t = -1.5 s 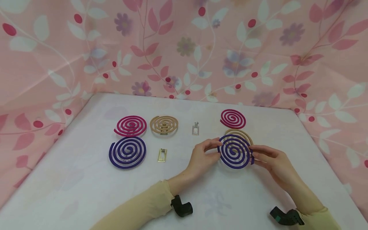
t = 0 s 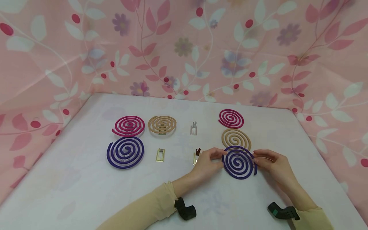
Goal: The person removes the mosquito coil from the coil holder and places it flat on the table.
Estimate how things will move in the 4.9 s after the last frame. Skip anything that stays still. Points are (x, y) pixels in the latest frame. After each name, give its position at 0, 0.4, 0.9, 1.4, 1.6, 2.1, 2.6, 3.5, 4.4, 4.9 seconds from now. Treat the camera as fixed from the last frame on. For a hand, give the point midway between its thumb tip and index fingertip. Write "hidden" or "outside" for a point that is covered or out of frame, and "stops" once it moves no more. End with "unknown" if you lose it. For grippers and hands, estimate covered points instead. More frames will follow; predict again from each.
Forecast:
purple mosquito coil: (239, 162) (240, 165) (241, 168) stops
left hand: (225, 160) (225, 162) (225, 163) (225, 162) (226, 163) (226, 163) (217, 153) (144, 117) (144, 119) (146, 121)

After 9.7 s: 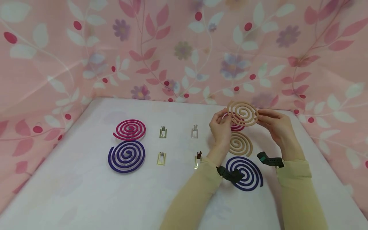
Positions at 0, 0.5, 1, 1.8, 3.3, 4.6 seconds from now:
beige mosquito coil: (243, 114) (251, 118) (258, 123) (260, 127) (257, 126) (257, 126)
left hand: (229, 112) (239, 118) (248, 123) (249, 128) (247, 128) (216, 96)
right hand: (257, 112) (267, 117) (273, 123) (274, 127) (270, 126) (244, 105)

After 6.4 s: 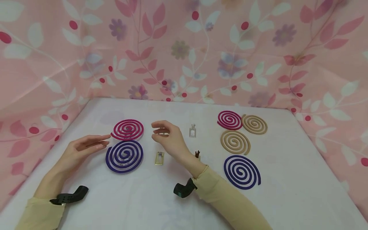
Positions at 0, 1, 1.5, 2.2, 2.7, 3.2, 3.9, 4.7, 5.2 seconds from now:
purple mosquito coil: (125, 156) (124, 157) (124, 157) (123, 157) (121, 157) (121, 157) (125, 149) (160, 140) (192, 143)
left hand: (100, 143) (107, 150) (108, 152) (107, 151) (105, 151) (105, 150) (104, 145) (140, 141) (174, 141)
right hand: (149, 131) (135, 156) (134, 158) (133, 159) (132, 158) (133, 157) (138, 148) (174, 138) (208, 141)

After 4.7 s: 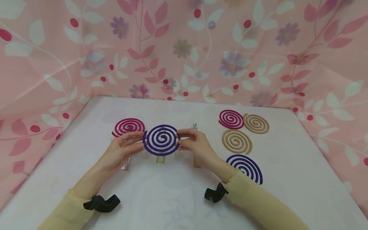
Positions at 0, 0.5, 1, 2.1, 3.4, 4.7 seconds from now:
purple mosquito coil: (162, 140) (194, 142) (222, 134) (250, 132) (265, 141) (271, 148)
left hand: (141, 140) (176, 140) (204, 132) (234, 128) (249, 140) (258, 150)
right hand: (176, 137) (210, 141) (237, 133) (263, 130) (276, 139) (281, 144)

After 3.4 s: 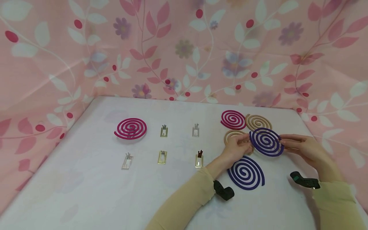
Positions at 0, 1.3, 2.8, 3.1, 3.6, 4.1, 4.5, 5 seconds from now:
purple mosquito coil: (267, 142) (273, 150) stops
left hand: (251, 140) (260, 151) (258, 148) (259, 143) (258, 141) (256, 140) (246, 135) (196, 130)
right hand: (279, 140) (284, 145) (284, 141) (281, 134) (275, 132) (272, 133) (271, 128) (235, 125)

